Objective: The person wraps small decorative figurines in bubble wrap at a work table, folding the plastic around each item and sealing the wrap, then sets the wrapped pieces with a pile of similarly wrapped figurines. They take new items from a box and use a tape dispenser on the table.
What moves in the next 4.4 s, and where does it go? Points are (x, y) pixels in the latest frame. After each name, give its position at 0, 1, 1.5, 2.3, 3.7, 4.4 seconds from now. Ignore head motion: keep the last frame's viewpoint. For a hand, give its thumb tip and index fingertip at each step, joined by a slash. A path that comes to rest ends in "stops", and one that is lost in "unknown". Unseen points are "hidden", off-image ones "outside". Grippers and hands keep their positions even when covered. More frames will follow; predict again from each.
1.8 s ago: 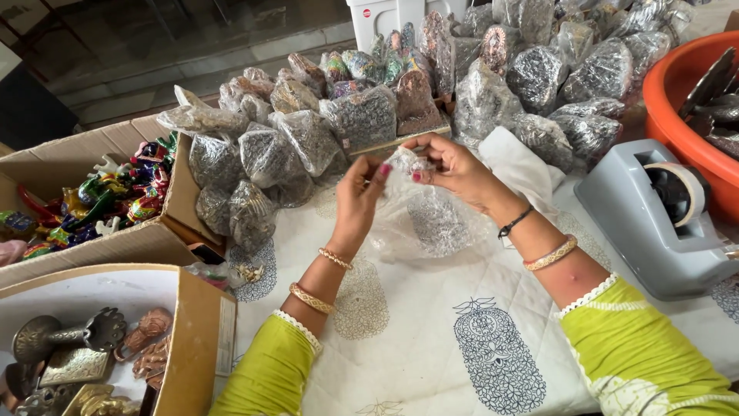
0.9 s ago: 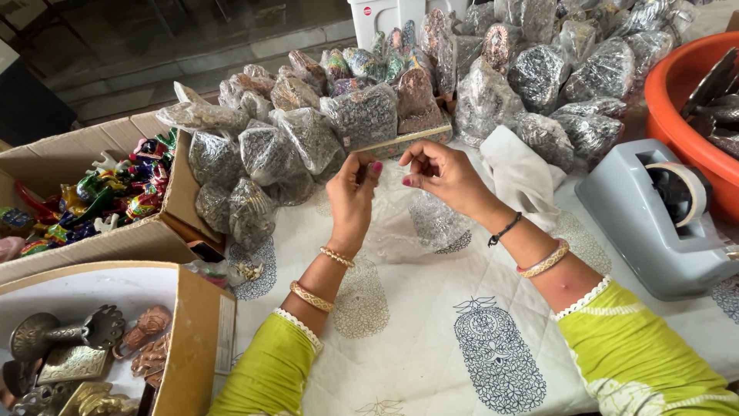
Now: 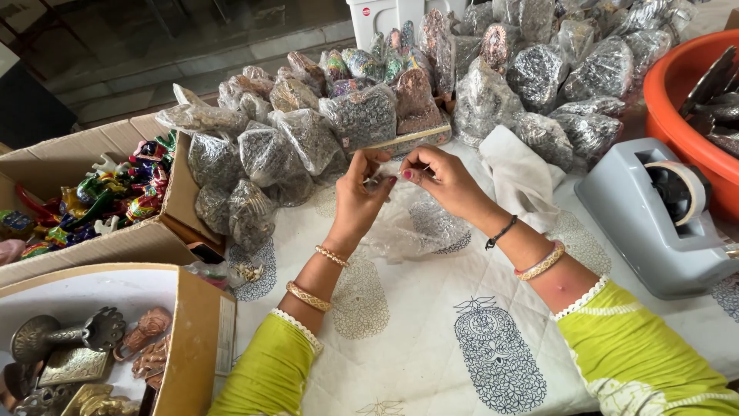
clear bubble wrap sheet: (413, 217) (410, 210) (406, 210) (398, 200) (402, 216) (404, 214)
left hand: (396, 179)/(387, 159) (373, 165)/(372, 160) (365, 158)/(366, 163) (347, 155)/(349, 148) (390, 190)/(390, 147) (391, 193)/(394, 149)
right hand: (403, 174)/(406, 172) (436, 137)/(427, 141) (414, 159)/(412, 156) (426, 157)/(426, 160) (412, 187)/(414, 177) (408, 189)/(406, 163)

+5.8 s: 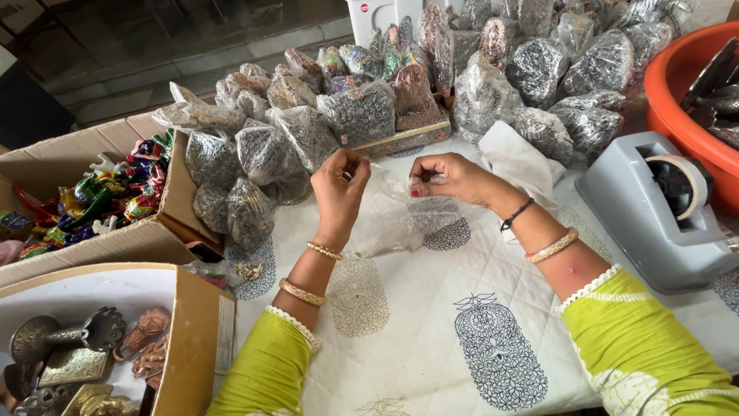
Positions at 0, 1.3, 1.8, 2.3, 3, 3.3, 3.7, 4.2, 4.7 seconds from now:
clear bubble wrap sheet: (401, 211) (410, 210) (416, 194) (425, 195) (426, 188) (429, 194) (416, 201) stops
left hand: (368, 162)/(366, 165) (386, 176)/(393, 172) (394, 185)/(387, 167) (398, 187)/(395, 172) (399, 194)/(385, 166) (403, 195)/(394, 156) (405, 204)/(404, 153) (391, 179)/(393, 173) (394, 177)/(391, 173)
right hand: (413, 190)/(412, 184) (404, 188)/(407, 177) (525, 207)/(528, 204) (715, 253)/(725, 249) (728, 262)/outside (690, 218)/(708, 217) (413, 172)/(409, 148) (418, 175)/(418, 162) (415, 176)/(414, 162)

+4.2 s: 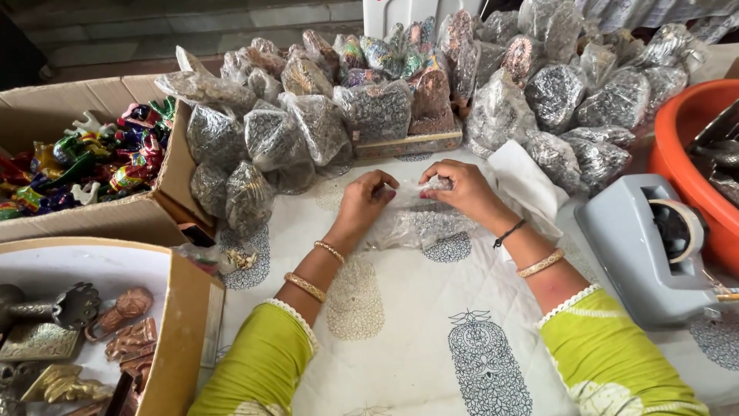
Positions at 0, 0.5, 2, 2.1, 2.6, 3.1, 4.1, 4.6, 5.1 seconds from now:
clear bubble wrap sheet: (418, 216) (420, 218) (426, 226) (428, 225) (427, 227) (429, 231) (434, 227) (426, 213) (410, 212)
left hand: (395, 197)/(398, 191) (398, 196)/(396, 191) (398, 196)/(402, 198) (401, 195)/(405, 197) (402, 192)/(405, 192) (410, 204)/(401, 200) (414, 202)/(417, 198) (389, 191)/(380, 156) (359, 186)/(351, 153)
right hand: (423, 197)/(425, 184) (421, 199)/(422, 185) (413, 201)/(417, 190) (413, 203)/(417, 188) (418, 198)/(412, 190) (416, 205)/(420, 195) (426, 192)/(430, 185) (446, 168)/(453, 167) (449, 182)/(448, 176)

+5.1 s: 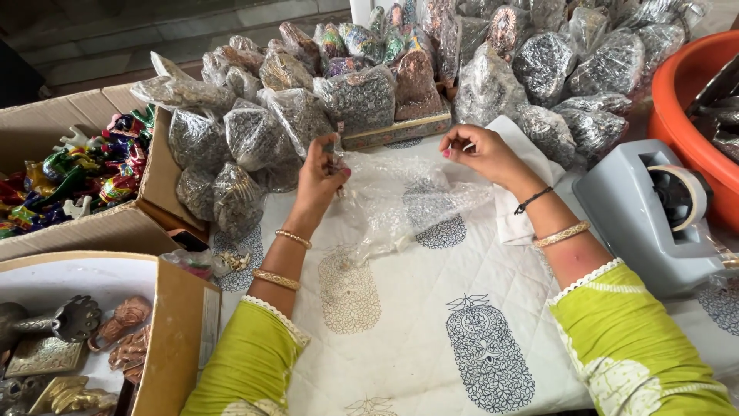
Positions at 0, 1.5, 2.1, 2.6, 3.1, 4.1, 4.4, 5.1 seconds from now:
clear bubble wrap sheet: (404, 194) (409, 185) (407, 199) (404, 197) (417, 193) (422, 187) (417, 191) (421, 193)
left hand: (350, 172)/(339, 140) (350, 173)/(348, 134) (343, 175)/(342, 146) (339, 168)/(330, 170) (410, 219)/(402, 184) (411, 224)/(404, 171) (409, 225)/(403, 173) (415, 237)/(450, 212)
right hand: (441, 161)/(440, 155) (437, 162)/(438, 142) (433, 188)/(429, 175) (436, 188)/(432, 171) (436, 176)/(437, 164) (476, 120)/(469, 124) (440, 164)/(444, 151) (439, 163)/(432, 137)

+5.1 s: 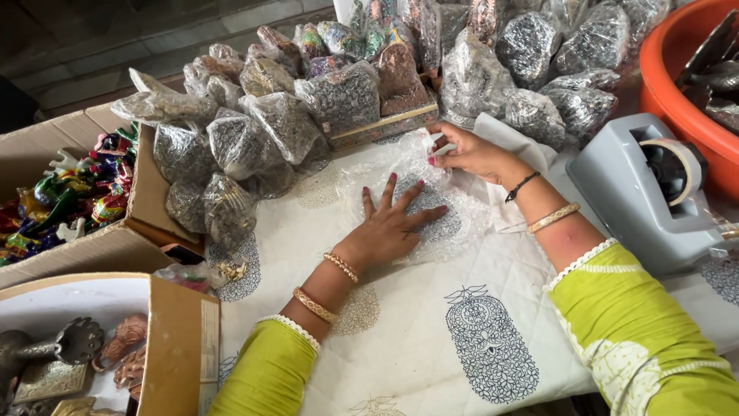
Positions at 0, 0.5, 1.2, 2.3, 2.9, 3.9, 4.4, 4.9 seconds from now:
clear bubble wrap sheet: (416, 194) (425, 197) (421, 199) (387, 196) (385, 198) (391, 193) (381, 206) (383, 201)
left hand: (412, 240)/(446, 212) (413, 239)/(448, 212) (414, 241)/(437, 192) (391, 219)/(393, 180) (397, 260)/(394, 180) (391, 227)/(393, 186) (376, 207)/(388, 186) (378, 214)/(390, 189)
right hand: (431, 161)/(423, 135) (436, 141)/(432, 132) (468, 104)/(468, 97) (413, 230)/(417, 228) (427, 209)/(434, 209) outside outside (383, 294)/(369, 268)

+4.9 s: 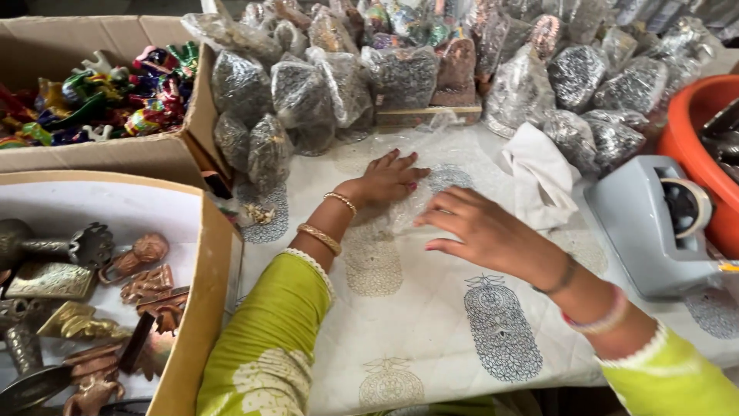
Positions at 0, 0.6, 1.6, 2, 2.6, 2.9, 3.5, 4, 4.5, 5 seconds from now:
clear bubble wrap sheet: (421, 179) (439, 166) (465, 167) (468, 169) (468, 167) (471, 167) (466, 167) (467, 167) (463, 168) (470, 168)
left hand: (415, 190)/(430, 171) (416, 151)/(423, 137) (441, 162)/(437, 153) (444, 163)/(437, 162) (445, 170)/(437, 170) (445, 179)/(441, 180) (436, 180)/(431, 183) (435, 164)/(432, 160) (413, 135)/(415, 138) (430, 172)/(439, 146)
right hand: (433, 252)/(424, 226) (436, 172)/(432, 169) (451, 162)/(451, 166) (460, 157)/(453, 164) (453, 160)/(450, 162) (456, 160)/(452, 164) (475, 152)/(468, 157) (442, 169)/(452, 151) (429, 181)/(440, 171) (434, 178)/(443, 171)

